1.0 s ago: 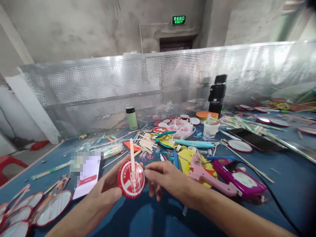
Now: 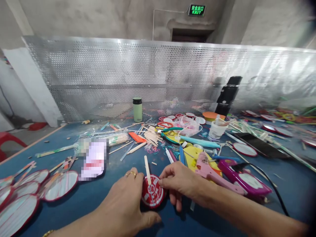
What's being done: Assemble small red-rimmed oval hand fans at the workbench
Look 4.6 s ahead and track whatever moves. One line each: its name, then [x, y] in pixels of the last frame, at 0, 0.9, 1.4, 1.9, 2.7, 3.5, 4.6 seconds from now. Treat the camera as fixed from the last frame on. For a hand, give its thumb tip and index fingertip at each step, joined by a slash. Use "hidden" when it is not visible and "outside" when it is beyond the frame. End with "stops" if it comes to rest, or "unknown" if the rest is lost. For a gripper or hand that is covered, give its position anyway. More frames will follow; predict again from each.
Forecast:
pink hot glue gun: [213, 172] [213, 172] [209, 172] [215, 165] [167, 148] stops
left hand: [154, 214]/[146, 189] [147, 209]/[145, 186] unknown

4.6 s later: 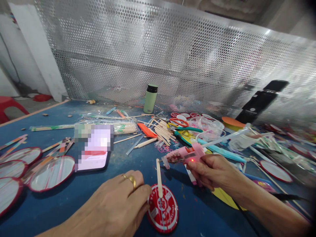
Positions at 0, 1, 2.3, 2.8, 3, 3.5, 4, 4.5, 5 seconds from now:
pink hot glue gun: [188, 155] [188, 157] [227, 187] [223, 184] stops
small wooden stick piece: hidden hidden hidden [159, 148] [156, 155] [158, 161] [159, 162] stops
left hand: [148, 197]/[151, 202] [146, 198]/[148, 204] [167, 166]/[164, 169] [153, 148]/[156, 151] [152, 156]/[154, 157] [155, 161]/[158, 166] [155, 159]/[158, 163] stops
right hand: [186, 162]/[197, 178] [188, 162]/[195, 182] [237, 196]/[235, 191] [235, 200]/[231, 184] [233, 203]/[228, 186] [232, 204]/[226, 186] [232, 205]/[227, 188] stops

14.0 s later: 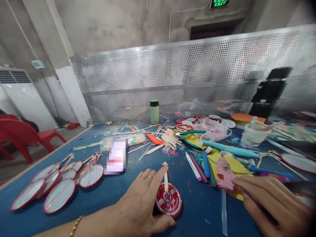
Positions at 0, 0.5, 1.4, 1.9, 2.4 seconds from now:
left hand: [170, 223]/[167, 168] [165, 217]/[168, 169] [164, 210]/[168, 170] stops

